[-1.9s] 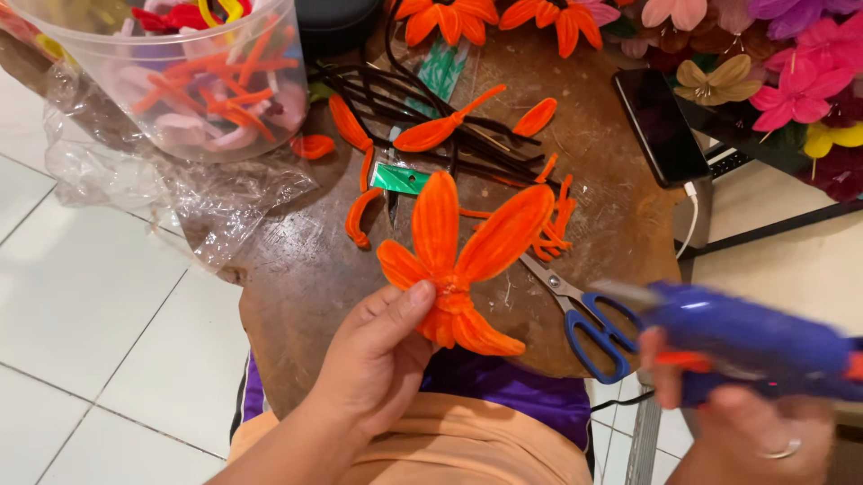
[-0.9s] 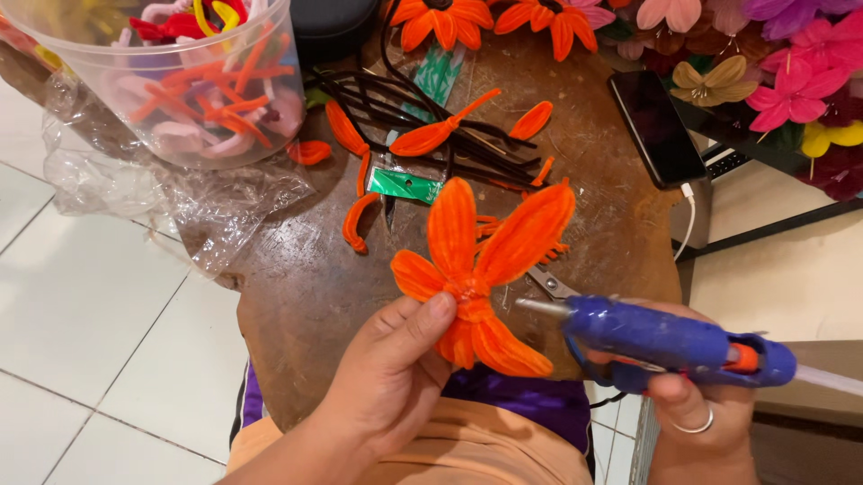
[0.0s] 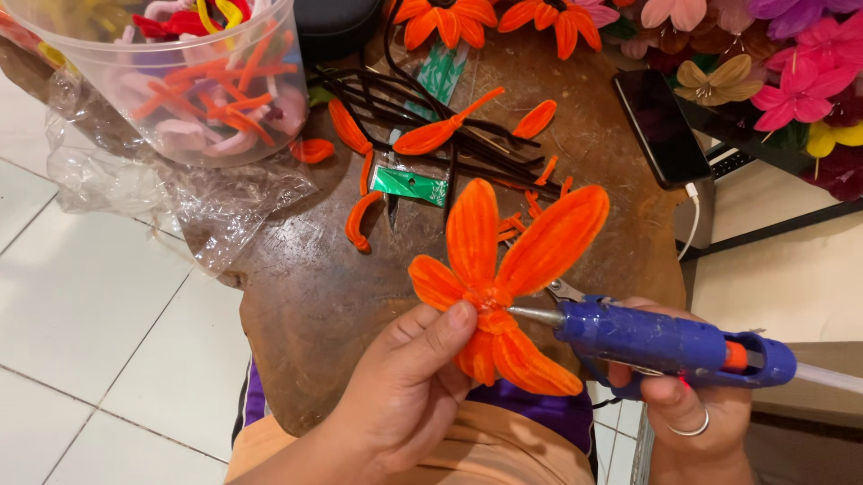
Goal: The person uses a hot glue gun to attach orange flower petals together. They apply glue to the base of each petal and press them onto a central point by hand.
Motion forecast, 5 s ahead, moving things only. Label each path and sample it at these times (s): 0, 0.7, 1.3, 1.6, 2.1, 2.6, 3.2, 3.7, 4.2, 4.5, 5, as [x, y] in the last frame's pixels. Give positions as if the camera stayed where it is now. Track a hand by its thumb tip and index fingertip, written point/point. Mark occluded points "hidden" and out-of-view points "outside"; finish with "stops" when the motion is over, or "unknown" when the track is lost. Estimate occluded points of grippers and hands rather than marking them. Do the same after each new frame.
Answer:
orange pipe-cleaner flower: [488, 303] [482, 301] [484, 302] [482, 305] [481, 304] [432, 298] [372, 280] [221, 259] [259, 296] [311, 278] [390, 292]
blue hot glue gun: [654, 342] [659, 350] [661, 349] [674, 352] [666, 357] [685, 239] [661, 235] stops
curved orange pipe-cleaner petal: [356, 218] [356, 218] [356, 218] [356, 218] [356, 218] [356, 218] [356, 218] [356, 218] [370, 222] [496, 278] [530, 250]
left hand: [463, 313]/[463, 346] [457, 313]/[459, 342] [459, 313]/[470, 338] [460, 314]/[488, 321] [456, 315]/[481, 321] [409, 309]/[433, 302] [355, 292]/[372, 282] [207, 273]/[234, 242] [239, 310]/[258, 286] [287, 293]/[305, 277] [362, 306]/[377, 306]
right hand: [654, 389]/[631, 306] [652, 393]/[638, 315] [654, 394]/[634, 307] [675, 394]/[642, 320] [664, 400]/[624, 355] [677, 258]/[681, 251] [681, 246]/[682, 260] [513, 253]/[512, 240] [356, 237]/[359, 200] [491, 281]/[493, 257] [528, 248]/[522, 239]

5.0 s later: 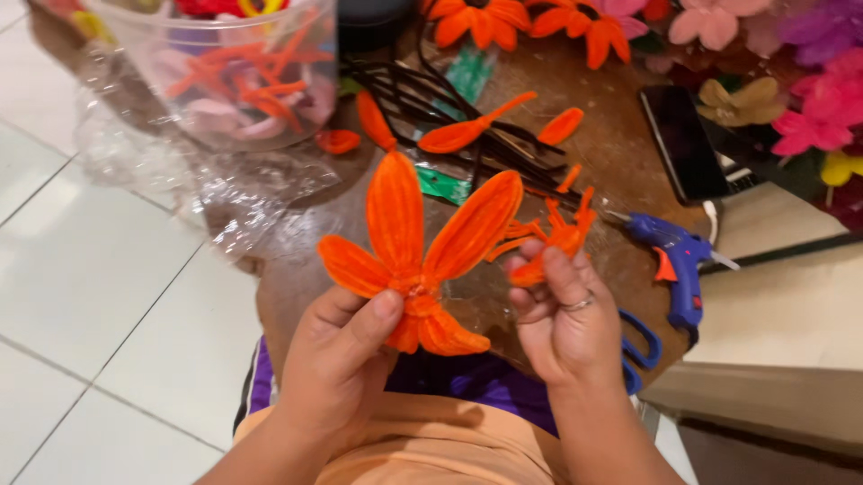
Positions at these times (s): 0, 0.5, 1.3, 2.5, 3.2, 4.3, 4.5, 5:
orange pipe-cleaner flower: [417, 288] [461, 302] [459, 294] [480, 297] [476, 291] [476, 295] stops
curved orange pipe-cleaner petal: [553, 256] [559, 256] [560, 277] [539, 291] [539, 289] [539, 293] [540, 294] [544, 301]
left hand: [388, 300]/[402, 301] [438, 307]/[461, 291] [443, 312]/[454, 296] [465, 313]/[477, 300] [463, 306]/[474, 302] [464, 306]/[470, 310] [464, 308]/[471, 298] [467, 315]/[471, 317]
right hand: [551, 254]/[544, 244] [544, 270]/[538, 241] [584, 268]/[581, 264] [546, 284]/[542, 282] [537, 288]/[546, 287] [531, 293]/[536, 285] [530, 294]/[530, 281] [535, 302]/[550, 311]

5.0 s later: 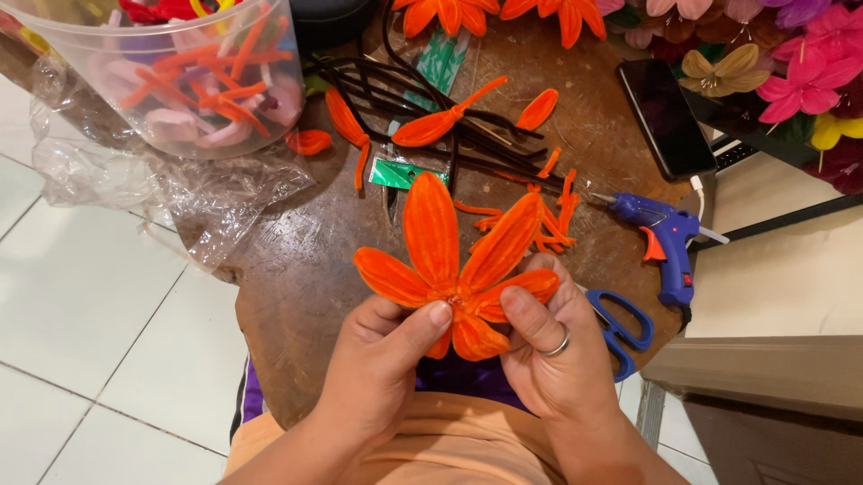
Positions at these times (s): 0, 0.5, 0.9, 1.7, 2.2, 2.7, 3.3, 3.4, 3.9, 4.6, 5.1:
orange pipe-cleaner flower: [452, 296] [456, 300] [459, 304] [459, 306] [462, 307] [462, 309] [463, 306] [466, 308] [464, 304] [471, 309] [474, 311]
curved orange pipe-cleaner petal: [519, 291] [522, 290] [528, 289] [532, 295] [534, 296] stops
left hand: [443, 311]/[448, 312] [446, 313]/[453, 307] [448, 319]/[456, 309] [450, 318]/[457, 315] [452, 320]/[459, 319] [452, 321]/[458, 327] [454, 318]/[460, 324] [455, 319]/[462, 320] [456, 318]/[464, 312] [459, 323]/[470, 310] [466, 327]/[478, 313]
right hand: [509, 294]/[527, 301] [510, 293]/[529, 294] [504, 299]/[503, 284] [504, 301]/[517, 296] [508, 302]/[513, 301] [506, 302]/[511, 303] [509, 300]/[516, 302] [510, 301]/[516, 300] [510, 300]/[514, 300] [506, 323]/[506, 261] [505, 319]/[499, 266]

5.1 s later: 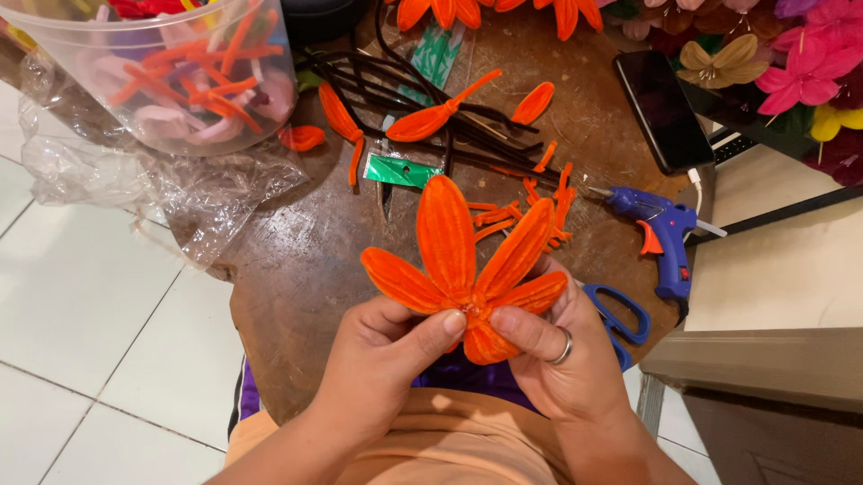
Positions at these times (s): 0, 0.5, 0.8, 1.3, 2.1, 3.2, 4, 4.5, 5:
orange pipe-cleaner flower: [467, 306] [466, 304] [460, 304] [464, 310] [451, 310] [455, 310] [458, 316] [457, 314] [490, 356]
curved orange pipe-cleaner petal: [529, 296] [530, 294] [522, 294] [525, 301] [522, 307] [526, 306] [527, 303] [520, 313] hidden
left hand: [459, 322]/[471, 308] [456, 319]/[467, 308] [447, 318]/[450, 311] [459, 321]/[460, 308] [467, 324]/[464, 321] [461, 322]/[464, 306] [470, 333]/[465, 329] [470, 327]/[472, 323] [500, 374]/[485, 354]
right hand: [497, 314]/[492, 261] [497, 314]/[503, 262] [493, 313]/[501, 254] [494, 319]/[505, 270] [487, 327]/[503, 270] [496, 323]/[510, 266] [490, 324]/[502, 266] [548, 327]/[527, 260] [509, 376]/[503, 360]

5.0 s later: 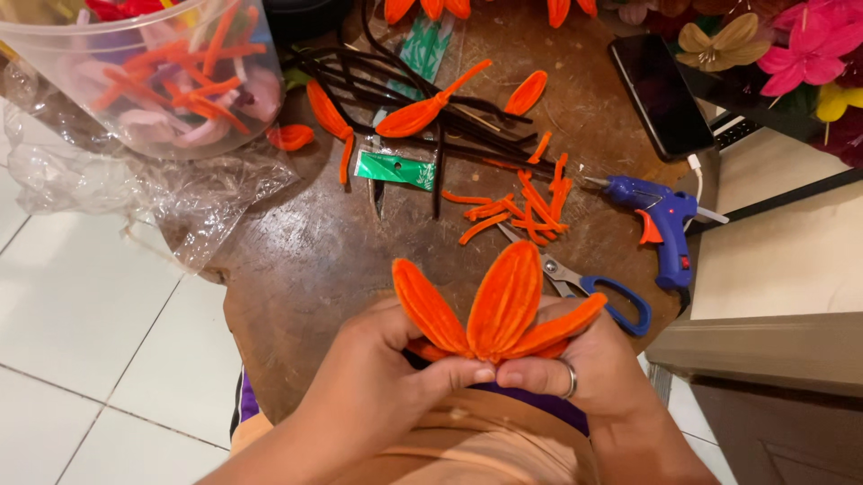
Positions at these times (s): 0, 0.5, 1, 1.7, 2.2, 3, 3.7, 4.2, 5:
orange pipe-cleaner flower: [483, 352] [488, 353] [485, 354] [540, 312] [525, 325] [487, 317] [495, 336] [495, 331] [577, 254]
left hand: [492, 370]/[478, 350] [481, 363]/[483, 365] [435, 349]/[470, 345] [295, 383]/[278, 344] [446, 398]/[437, 280] [480, 338]/[488, 320] [502, 350]/[489, 344] [497, 356]/[480, 323] [249, 329]/[270, 342]
right hand: [503, 372]/[498, 355] [504, 354]/[499, 344] [507, 353]/[496, 337] [575, 318]/[562, 277] [557, 329]/[551, 304] [607, 290]/[534, 235] [507, 340]/[492, 317] [538, 320]/[522, 308] [623, 260]/[619, 235]

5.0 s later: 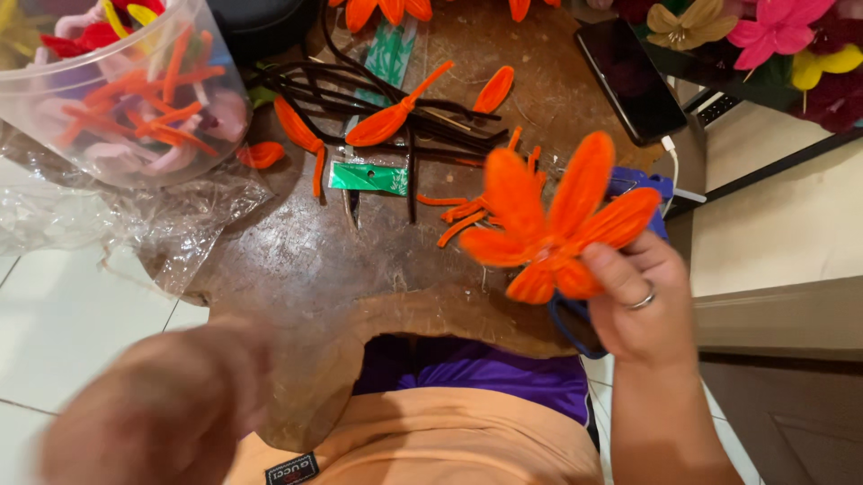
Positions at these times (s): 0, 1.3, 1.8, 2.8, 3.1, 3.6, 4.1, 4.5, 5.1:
orange pipe-cleaner flower: [550, 249] [449, 309] [421, 296] [348, 291] [413, 319] [455, 318] [456, 315] [416, 288] [463, 327]
left hand: [224, 352]/[247, 363] [444, 332]/[463, 320] [411, 316]/[428, 314] [328, 314]/[344, 301] [395, 342]/[406, 334] [441, 347]/[452, 336] [439, 316]/[443, 344] [403, 312]/[403, 298] [454, 347]/[449, 310]
right hand: [594, 252]/[590, 227] [458, 329]/[451, 315] [463, 364]/[477, 349] [659, 264]/[690, 255] [679, 351]/[610, 345] [465, 343]/[460, 330] [450, 356]/[454, 352] [558, 344]/[547, 360] [503, 311]/[485, 300]

